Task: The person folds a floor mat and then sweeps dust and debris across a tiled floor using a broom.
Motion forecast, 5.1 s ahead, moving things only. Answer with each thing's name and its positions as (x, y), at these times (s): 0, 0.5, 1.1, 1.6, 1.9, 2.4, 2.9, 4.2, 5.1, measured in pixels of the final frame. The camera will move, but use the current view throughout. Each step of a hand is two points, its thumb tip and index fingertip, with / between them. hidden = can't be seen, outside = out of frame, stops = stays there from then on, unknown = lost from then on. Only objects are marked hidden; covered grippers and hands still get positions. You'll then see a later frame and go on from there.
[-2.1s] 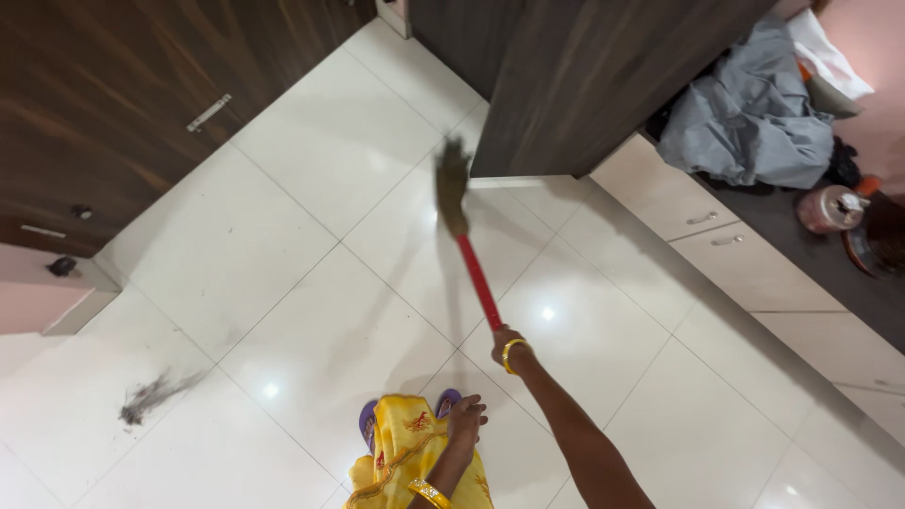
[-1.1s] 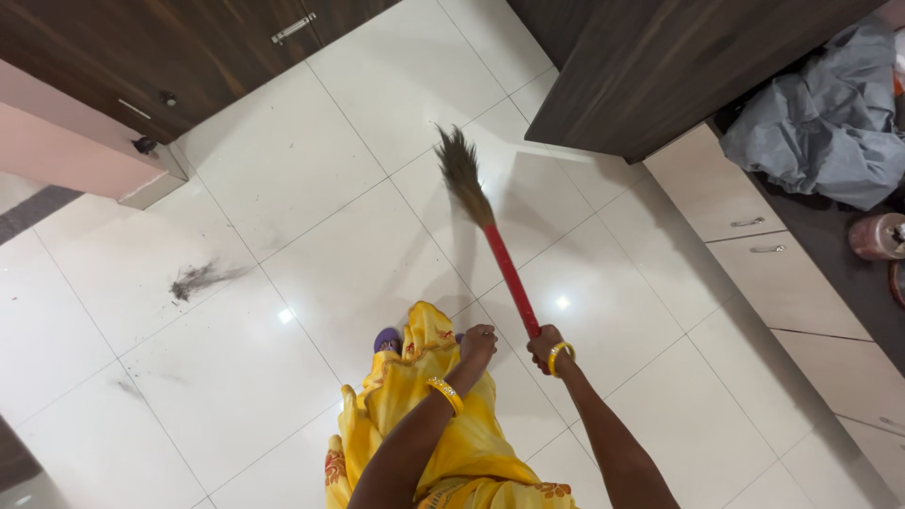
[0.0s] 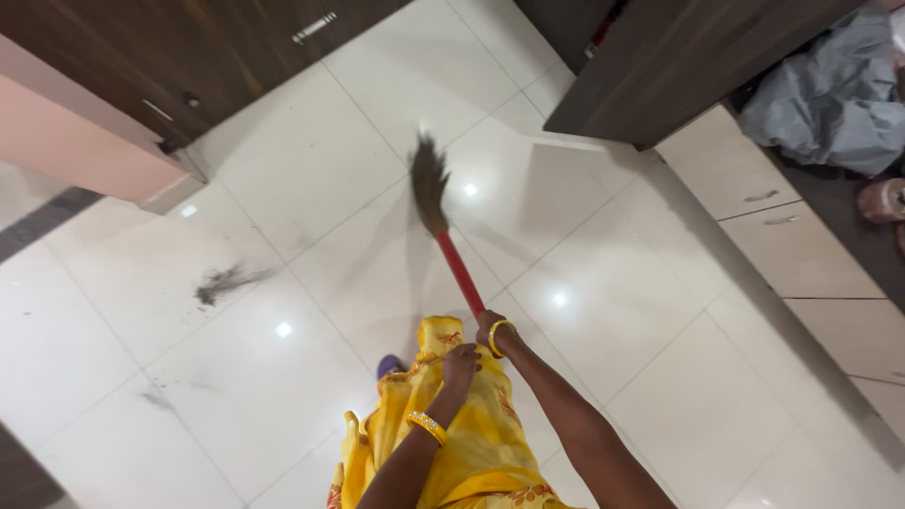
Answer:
grass broom with red handle: (445, 243) (480, 256) (492, 321) (413, 277) (526, 297) (640, 323) (578, 203) (503, 105) (514, 119)
dark wood cabinet door: (665, 64) (665, 64) (665, 64) (665, 64) (665, 64) (665, 64) (665, 64) (665, 64) (735, 63)
left hand: (474, 349)/(478, 342) (453, 368)/(457, 359) (460, 379)/(460, 366) (437, 363)/(425, 346) (455, 354)/(452, 340) (519, 313)/(522, 307) (532, 283)/(532, 281) (526, 135)/(526, 144) (549, 161)/(545, 168)
right hand: (486, 336)/(487, 332) (502, 377)/(504, 365) (491, 413)/(498, 405) (457, 389)/(458, 388) (505, 402)/(510, 399) (593, 362)/(596, 367) (561, 281)/(564, 282) outside outside

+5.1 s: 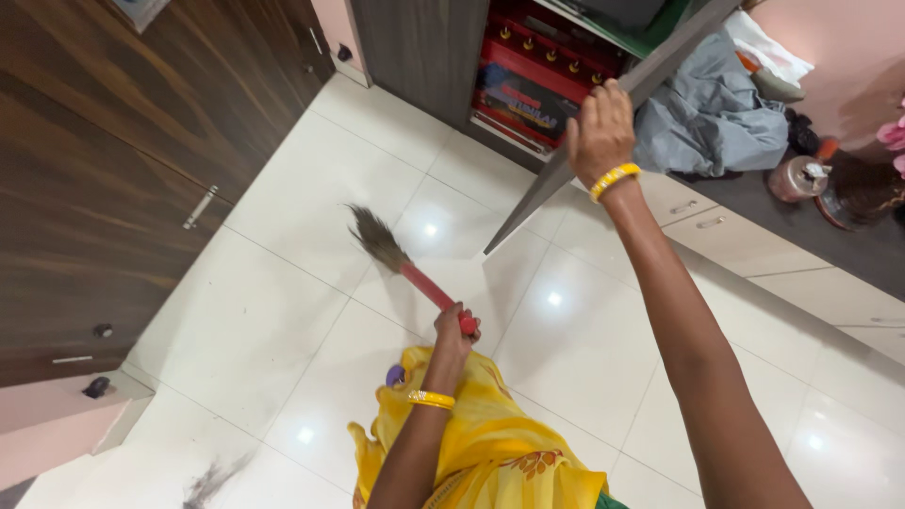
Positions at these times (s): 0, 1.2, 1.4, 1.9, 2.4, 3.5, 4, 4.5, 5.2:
grass broom with red handle: (412, 273) (486, 250) (484, 258) (467, 270) (463, 272) (397, 159) (408, 147) (381, 120) (363, 145)
dark wood cabinet door: (601, 127) (644, 146) stops
left hand: (460, 300)/(460, 306) (519, 317)/(511, 310) (511, 318)/(508, 317) (481, 334)/(472, 330) (441, 332)/(436, 320) (443, 258)/(441, 251) (438, 244)/(435, 239) (424, 244)/(423, 240) (422, 238)/(419, 234)
right hand: (572, 122)/(589, 98) (608, 241)/(619, 219) (509, 300)/(507, 305) (468, 321)/(470, 328) (455, 335)/(456, 340) (429, 228)/(430, 230) (454, 209)/(456, 208) (430, 171)/(432, 170) (418, 195)/(421, 193)

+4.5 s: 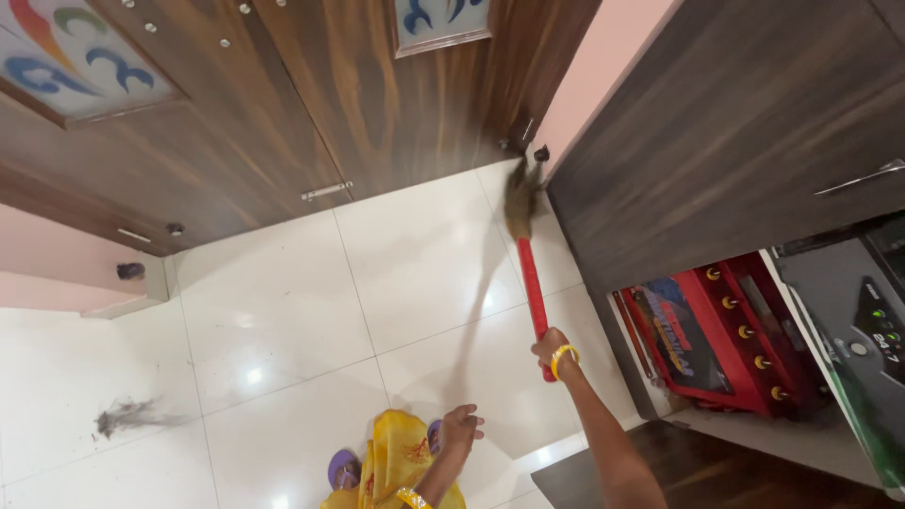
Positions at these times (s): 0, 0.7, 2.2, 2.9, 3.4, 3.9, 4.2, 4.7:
grass broom with red handle: (529, 266) (493, 272) (455, 338) (457, 419) (299, 430) (364, 460) (451, 476) outside
left hand: (474, 418)/(476, 406) (477, 409)/(478, 396) (475, 439)/(470, 421) (444, 483)/(445, 466) outside outside outside outside
right hand: (535, 348)/(538, 348) (506, 359)/(510, 360) (512, 452)/(514, 441) outside outside outside outside outside

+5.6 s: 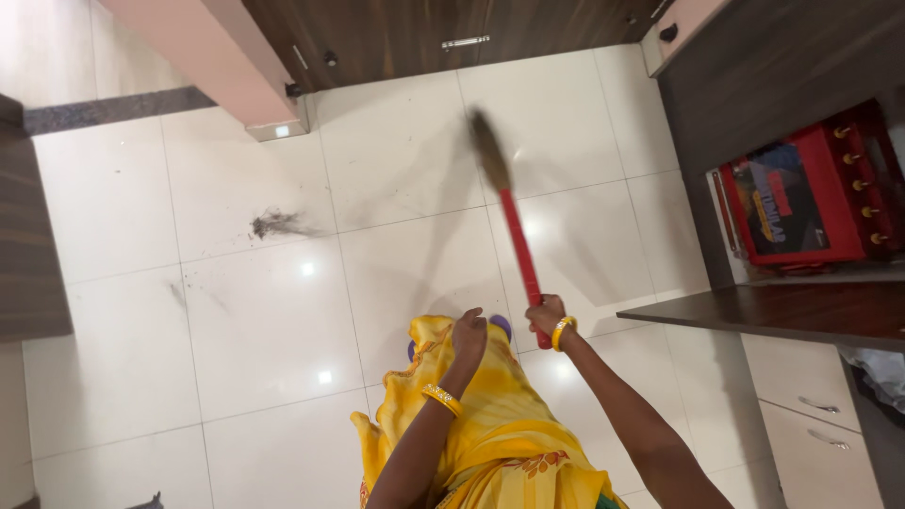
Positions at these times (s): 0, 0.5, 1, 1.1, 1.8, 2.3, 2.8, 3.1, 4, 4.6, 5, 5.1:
grass broom with red handle: (513, 222) (591, 203) (505, 137) (480, 135) (423, 133) (408, 145) (420, 142) (412, 167) (428, 203) (366, 230) (443, 242) (450, 259)
left hand: (483, 317)/(480, 309) (506, 278)/(505, 269) (494, 246)/(496, 239) (490, 244)/(491, 238) (468, 229)/(467, 222) (469, 226)/(468, 220) (479, 226)/(479, 219) (489, 222)/(488, 215) (470, 251)/(471, 243) (372, 322)/(374, 312) (409, 328)/(415, 318) (417, 334)/(423, 325)
right hand: (529, 313)/(530, 312) (572, 255)/(575, 257) (518, 211)/(522, 209) (502, 206)/(507, 204) (506, 192)/(503, 185) (502, 172)/(492, 164) (493, 187)/(490, 181) (509, 196)/(499, 188) (502, 260)/(500, 252) (436, 309)/(435, 293) (466, 339)/(470, 331) (466, 350)/(472, 344)

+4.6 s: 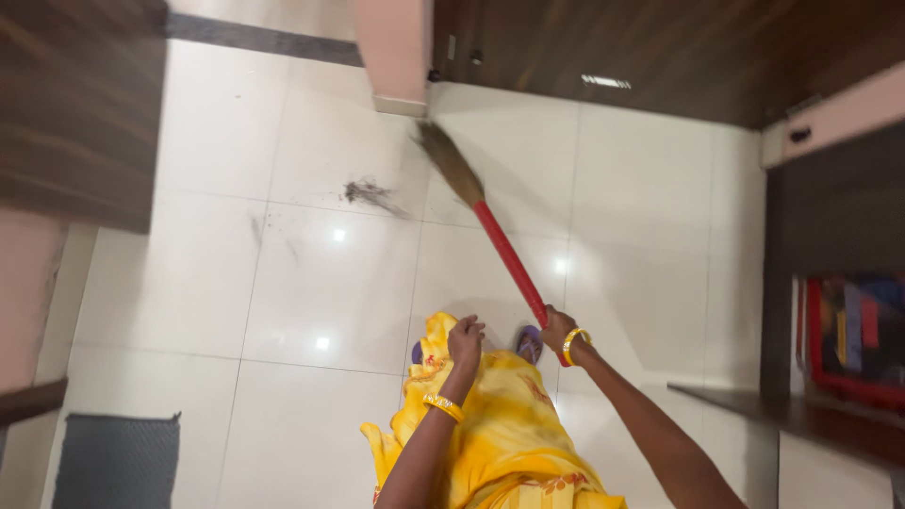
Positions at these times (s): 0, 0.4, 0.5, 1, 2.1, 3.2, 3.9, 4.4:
grass broom with red handle: (496, 236) (566, 272) (566, 290) (507, 269) (510, 270) (534, 427) (475, 373) (469, 385)
left hand: (476, 325)/(477, 316) (512, 343)/(515, 334) (517, 351)/(520, 343) (516, 356)/(517, 346) (509, 377)/(512, 366) (437, 445)/(447, 437) (435, 454)/(442, 442) (435, 450)/(439, 439)
right hand: (543, 334)/(544, 317) (563, 372)/(567, 364) (557, 382)/(562, 378) (539, 368)/(542, 357) (552, 377)/(553, 362) (477, 500)/(483, 499) (449, 478)/(453, 472) (440, 476)/(445, 476)

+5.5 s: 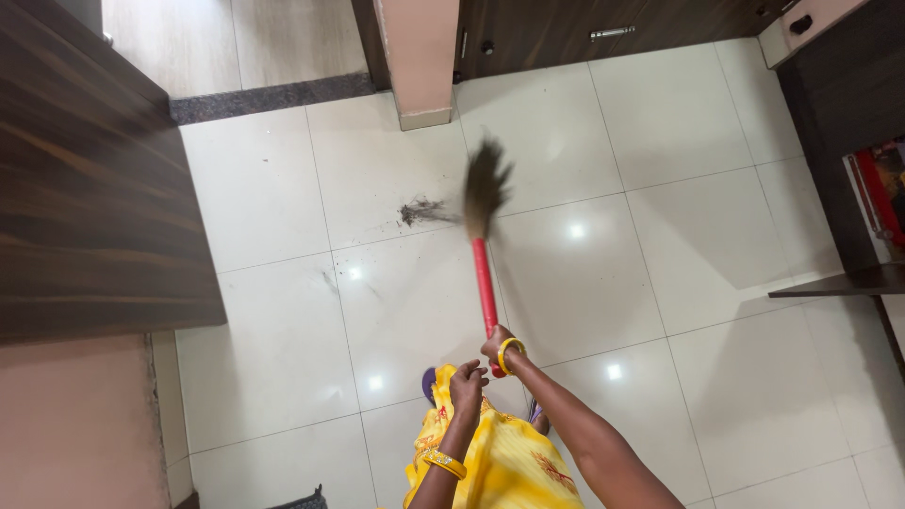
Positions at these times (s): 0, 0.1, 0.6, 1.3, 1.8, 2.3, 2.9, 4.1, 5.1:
grass broom with red handle: (481, 257) (460, 251) (515, 234) (479, 246) (461, 299) (396, 233) (414, 238) (535, 249) (500, 217)
left hand: (478, 369)/(478, 357) (481, 365)/(482, 354) (497, 361)/(497, 351) (479, 351)/(479, 339) (449, 360)/(445, 353) (434, 350)/(427, 344) (449, 353)/(448, 343) (497, 345)/(495, 333) (552, 289)/(546, 281)
right hand: (488, 348)/(490, 343) (484, 346)/(486, 342) (538, 338)/(539, 326) (527, 347)/(526, 333) (469, 389)/(475, 391) (438, 320)/(441, 311) (463, 326)/(465, 315) (556, 360)/(557, 348) (574, 285)/(573, 278)

